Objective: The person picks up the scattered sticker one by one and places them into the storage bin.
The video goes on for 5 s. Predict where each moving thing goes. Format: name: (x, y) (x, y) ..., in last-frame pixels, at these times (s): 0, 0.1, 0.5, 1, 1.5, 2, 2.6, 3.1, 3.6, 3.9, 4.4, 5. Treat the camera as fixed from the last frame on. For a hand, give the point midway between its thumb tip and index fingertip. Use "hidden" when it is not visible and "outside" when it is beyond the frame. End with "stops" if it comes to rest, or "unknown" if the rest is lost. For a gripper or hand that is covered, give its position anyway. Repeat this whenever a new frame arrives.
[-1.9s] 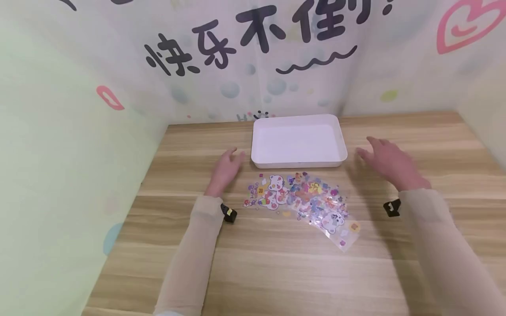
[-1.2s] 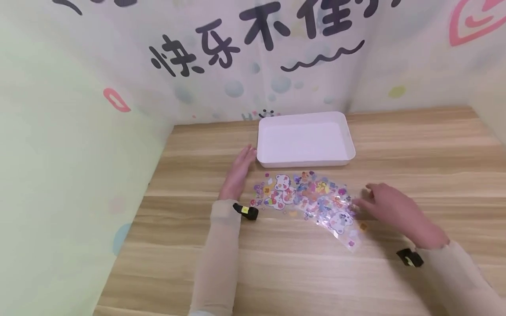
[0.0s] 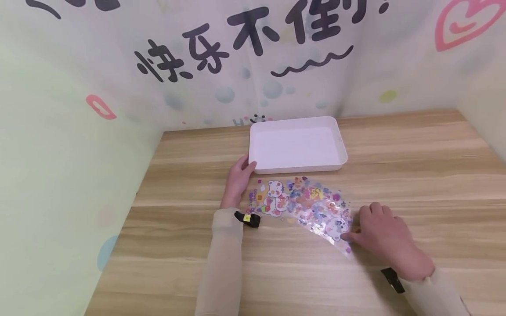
clear sticker sheet with brown and white bears: (323, 218) (323, 218) (325, 219) (326, 220) (326, 220) (326, 219) (325, 216) (327, 214) (329, 211) (327, 210) (327, 207) (329, 211)
right hand: (351, 233) (352, 233) (355, 234) (355, 232) (355, 231) (355, 231) (352, 214) (358, 206) (362, 206) (357, 205) (359, 210) (360, 211)

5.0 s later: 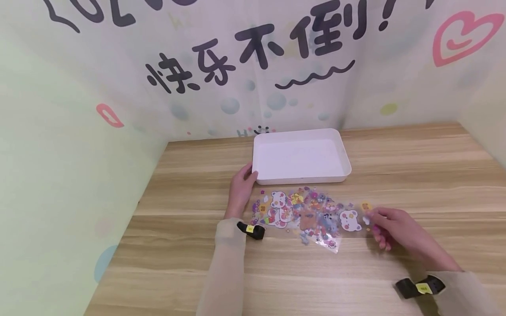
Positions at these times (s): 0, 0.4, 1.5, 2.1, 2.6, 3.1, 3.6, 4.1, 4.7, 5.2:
clear sticker sheet with brown and white bears: (334, 220) (334, 215) (367, 203) (377, 196) (368, 192) (348, 184) (338, 175) (327, 166) (304, 154) (294, 154)
right hand: (365, 221) (366, 219) (406, 201) (420, 198) (407, 196) (383, 187) (374, 179) (362, 167) (339, 157) (327, 154)

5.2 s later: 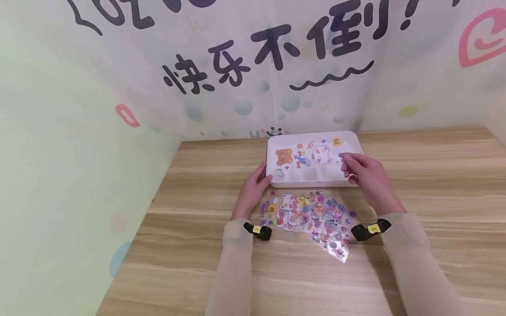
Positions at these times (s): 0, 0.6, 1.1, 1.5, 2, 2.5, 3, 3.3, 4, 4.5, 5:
clear sticker sheet with brown and white bears: (308, 156) (304, 154) (305, 158) (304, 160) (305, 162) (303, 162) stops
right hand: (342, 157) (335, 156) (332, 157) (330, 160) stops

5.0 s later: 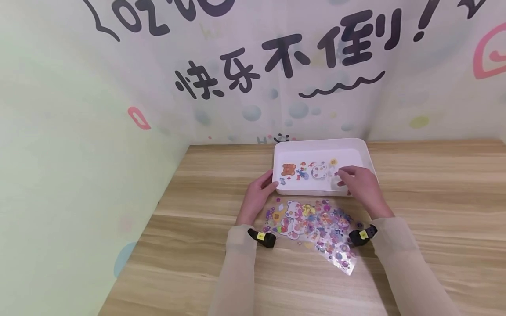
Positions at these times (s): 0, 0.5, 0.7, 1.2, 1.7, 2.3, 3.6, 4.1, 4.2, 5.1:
right hand: (337, 171) (338, 173) (338, 173) (339, 171) (340, 172) (339, 172) (332, 172) (329, 181) (332, 184) (345, 203)

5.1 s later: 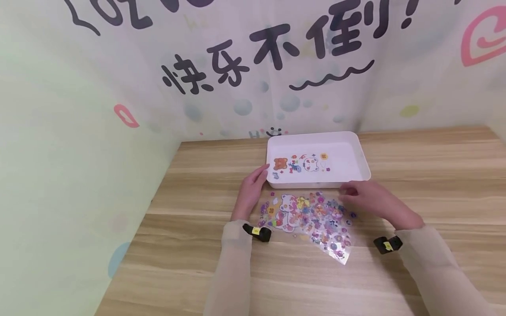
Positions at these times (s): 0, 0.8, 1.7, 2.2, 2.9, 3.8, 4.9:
right hand: (338, 195) (331, 207) (336, 208) (335, 203) (338, 196) stops

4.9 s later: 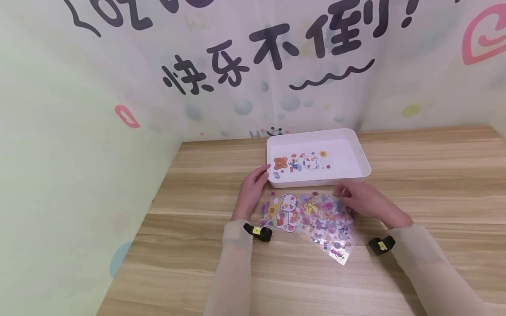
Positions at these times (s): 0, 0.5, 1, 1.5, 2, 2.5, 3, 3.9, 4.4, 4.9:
clear sticker sheet with colorful ponies: (321, 217) (319, 218) (321, 218) (320, 216) (318, 205) (319, 182) (317, 167) (309, 153) (306, 152) (302, 153)
right hand: (337, 197) (336, 197) (337, 194) (339, 193) (340, 185) (346, 171) (346, 165) (330, 151) (327, 152) (323, 151)

